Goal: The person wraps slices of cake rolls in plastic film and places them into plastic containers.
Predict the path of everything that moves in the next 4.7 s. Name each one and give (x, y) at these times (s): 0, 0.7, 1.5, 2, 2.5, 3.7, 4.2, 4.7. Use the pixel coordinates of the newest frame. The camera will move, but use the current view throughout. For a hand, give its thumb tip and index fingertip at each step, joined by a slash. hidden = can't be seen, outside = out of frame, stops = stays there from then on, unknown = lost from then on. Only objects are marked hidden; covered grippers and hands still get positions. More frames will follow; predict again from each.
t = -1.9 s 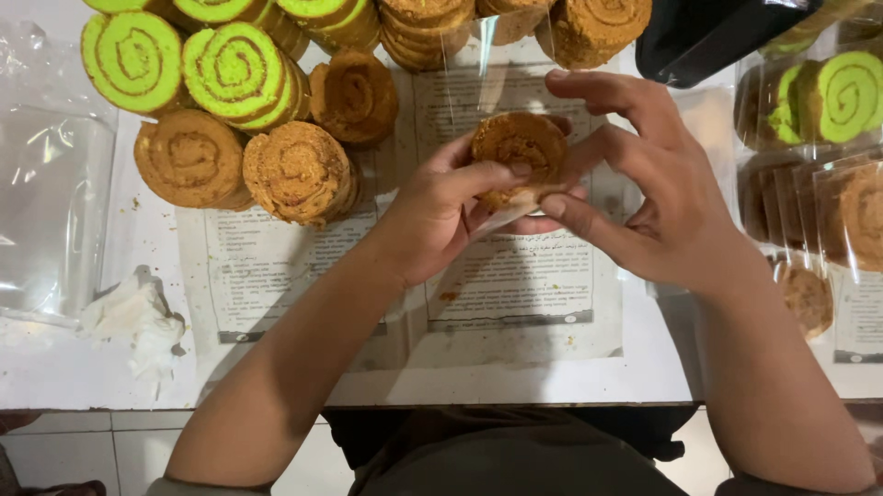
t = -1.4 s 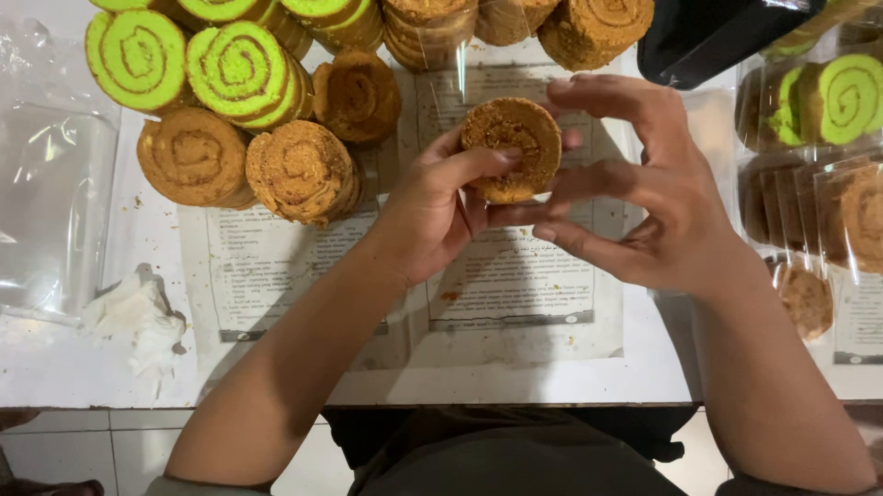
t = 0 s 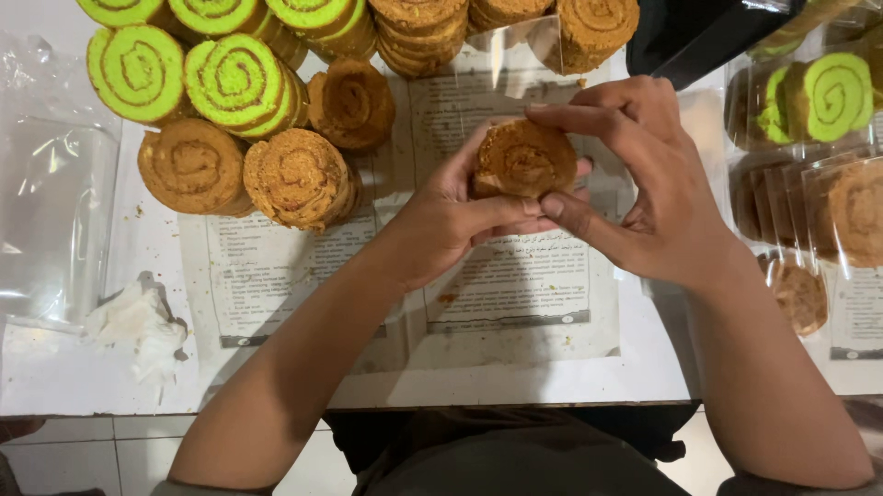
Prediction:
brown cake roll slice: (524, 163) (536, 155) (541, 166) (553, 187) (533, 161) (544, 143) (553, 157) (551, 160)
clear plastic film sheet: (519, 110) (536, 129) (551, 130) (558, 155) (543, 151) (546, 135) (556, 151) (551, 154)
left hand: (535, 208)/(516, 120) (540, 180)/(546, 133) (547, 181)/(548, 137) (559, 197)/(558, 158) (538, 171)/(541, 132) (539, 174)/(538, 92) (552, 180)/(525, 152) (538, 173)/(525, 152)
right hand: (544, 198)/(541, 115) (548, 178)/(561, 124) (556, 178)/(547, 122) (602, 120)/(609, 111) (574, 153)/(568, 149) (567, 144)/(588, 130) (554, 153)/(583, 104) (597, 135)/(636, 122)

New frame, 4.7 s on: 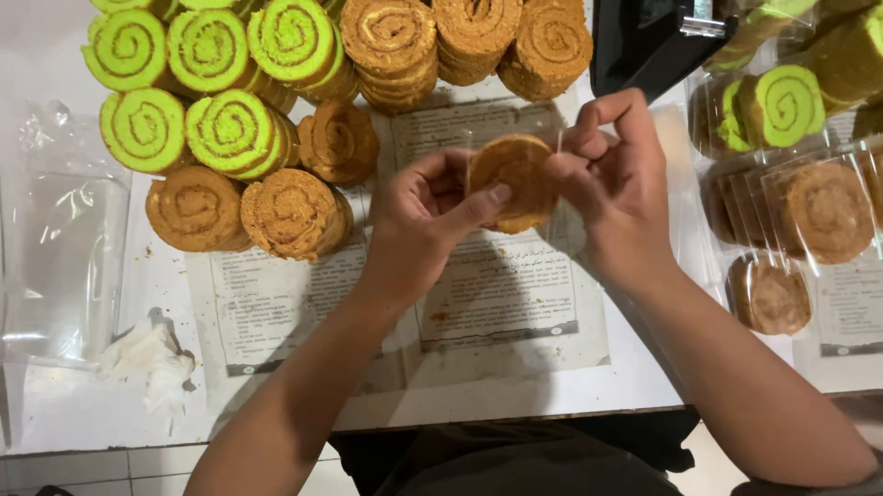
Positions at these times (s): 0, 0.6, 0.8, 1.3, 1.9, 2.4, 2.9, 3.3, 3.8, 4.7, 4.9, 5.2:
brown cake roll slice: (513, 182) (499, 168) (498, 169) (494, 191) (500, 190) (502, 193) (501, 181) (495, 178) (494, 178) (483, 190) stops
clear plastic film sheet: (513, 176) (499, 163) (498, 163) (495, 184) (499, 184) (501, 187) (501, 174) (495, 172) (495, 172) (489, 182) stops
left hand: (503, 195)/(492, 176) (498, 185)/(484, 168) (497, 185)/(481, 167) (490, 195)/(481, 184) (500, 196)/(493, 184) (503, 199)/(495, 185) (499, 189)/(471, 196) (500, 189)/(484, 175) (496, 193)/(483, 171) (487, 175)/(480, 168) stops
right hand: (551, 158)/(585, 144) (529, 173)/(559, 161) (529, 176)/(551, 157) outside outside/(708, 18) (689, 60)/(690, 99) (616, 129)/(626, 91) (543, 180)/(578, 126) (508, 202)/(567, 120) (519, 191)/(523, 178) (520, 183)/(529, 175) (533, 178)/(541, 163)

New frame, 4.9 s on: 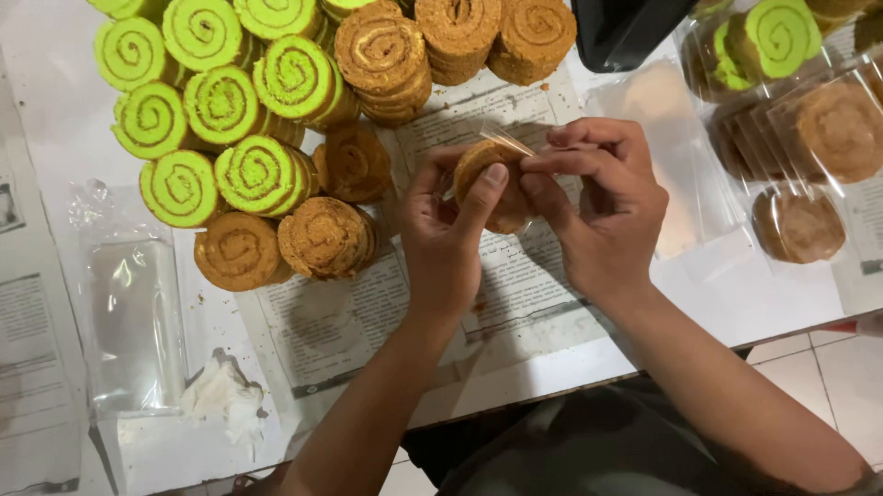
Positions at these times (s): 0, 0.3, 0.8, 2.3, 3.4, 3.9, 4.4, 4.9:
brown cake roll slice: (494, 183) (499, 185) (503, 189) (831, 244) (816, 228) stops
clear plastic film sheet: (497, 176) (501, 181) (507, 185) (835, 243) (816, 225) stops
left hand: (495, 171)/(489, 165) (494, 172)/(487, 164) (495, 173)/(491, 166) (625, 249)/(620, 226) (749, 274)/(739, 225) (670, 312)/(585, 196) (621, 440)/(524, 218) (664, 267)/(639, 226)
right hand: (527, 171)/(534, 162) (538, 165)/(544, 149) (577, 159)/(544, 141) (873, 243)/(879, 199) (847, 290)/(861, 272) (732, 370)/(582, 216) (633, 281)/(571, 194) (651, 221)/(663, 162)

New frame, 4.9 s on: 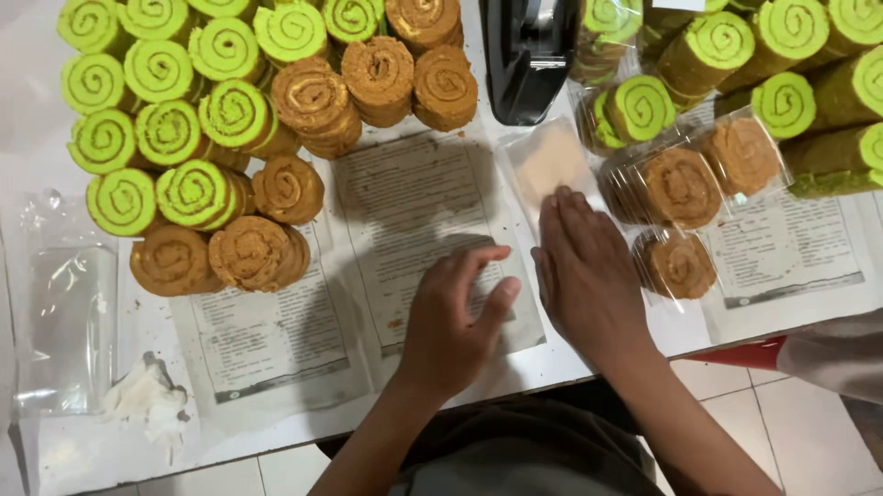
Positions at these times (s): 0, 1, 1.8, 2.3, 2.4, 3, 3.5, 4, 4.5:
brown cake roll slice: (446, 81) (446, 81) (446, 81) (436, 77) (434, 76) (415, 192) (421, 228) (421, 227) (427, 235)
clear plastic film sheet: (552, 179) (436, 280) (396, 249) (394, 239) (394, 240) (392, 228) (401, 190) stops
left hand: (521, 286)/(512, 253) (414, 263)/(462, 235) (393, 213)/(442, 205) (390, 208)/(440, 203) (389, 208)/(439, 204) (328, 187)/(435, 198) (406, 218)/(431, 203) (413, 224)/(429, 196) (420, 232)/(434, 200)
right hand: (535, 250)/(546, 201) (462, 328)/(430, 292) (411, 129)/(439, 13) (418, 110)/(423, 4) (417, 107)/(421, 7) (391, 224)/(383, 126) (405, 268)/(382, 183) (411, 278)/(388, 174) (424, 269)/(390, 187)

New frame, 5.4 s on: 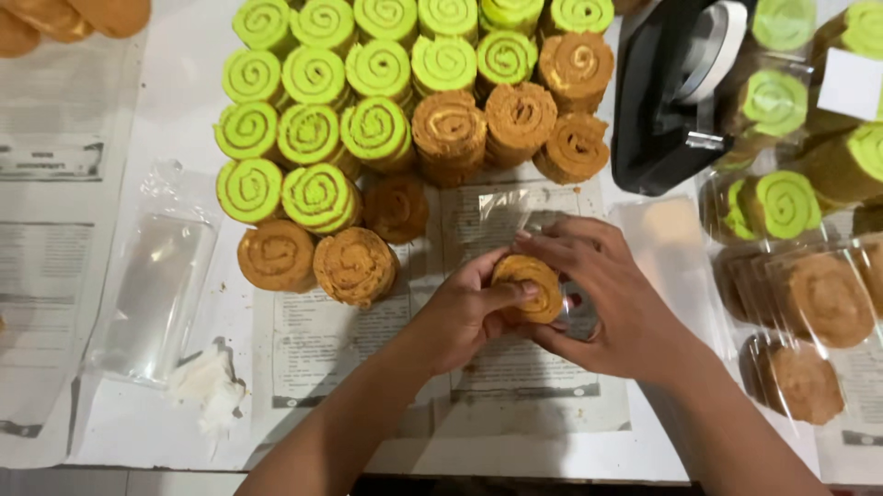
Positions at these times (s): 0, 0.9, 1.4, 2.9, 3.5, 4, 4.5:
brown cake roll slice: (526, 289) (510, 268) (515, 267) (536, 286) (537, 285) (541, 274) (544, 273)
clear plastic film sheet: (519, 237) (510, 227) (516, 231) (532, 236) (530, 233) (538, 234) (539, 239)
left hand: (537, 288)/(546, 254) (519, 264)/(528, 232) (527, 273)/(534, 238) (548, 309)/(558, 249) (541, 303)/(550, 249) (543, 295)/(549, 243) (548, 295)/(551, 243)
right hand: (524, 325)/(519, 243) (531, 379)/(505, 301) (534, 308)/(538, 280) (542, 301)/(539, 262) (544, 288)/(539, 256) (538, 282)/(549, 250) (539, 282)/(548, 248)

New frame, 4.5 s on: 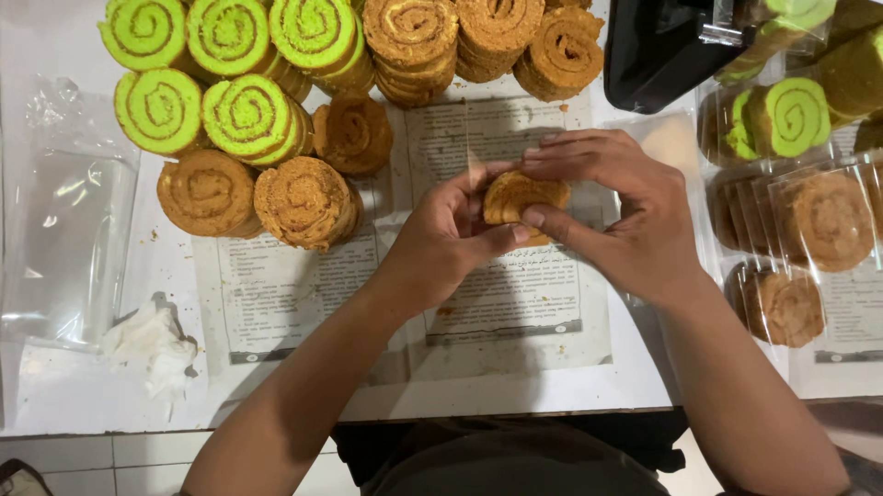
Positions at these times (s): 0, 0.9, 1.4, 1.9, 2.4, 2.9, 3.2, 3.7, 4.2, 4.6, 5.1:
brown cake roll slice: (524, 205) (525, 212) (512, 189) (514, 172) (526, 169) (537, 195) (522, 184) (514, 182) (510, 182) (515, 192) (505, 201)
clear plastic film sheet: (519, 165) (525, 185) (508, 180) (517, 168) (528, 165) (539, 188) (524, 178) (516, 176) (511, 176) (513, 184) (506, 196)
left hand: (529, 232)/(532, 171) (529, 233)/(530, 182) (522, 213)/(526, 158) (527, 219)/(530, 144) (525, 211)/(514, 161) (528, 214)/(524, 184) (511, 198)/(504, 181) (509, 197)/(500, 177) (510, 199)/(493, 179) (518, 208)/(504, 186) (505, 202)/(490, 191)
right hand: (519, 216)/(530, 175) (563, 173)/(624, 101) (551, 193)/(539, 194) (537, 191)/(550, 169) (541, 183)/(571, 128) (545, 181)/(605, 161) (569, 188)/(583, 188) (550, 187)/(563, 183) (534, 199)/(557, 188) (536, 201)/(592, 169) (777, 35)/(770, 10)

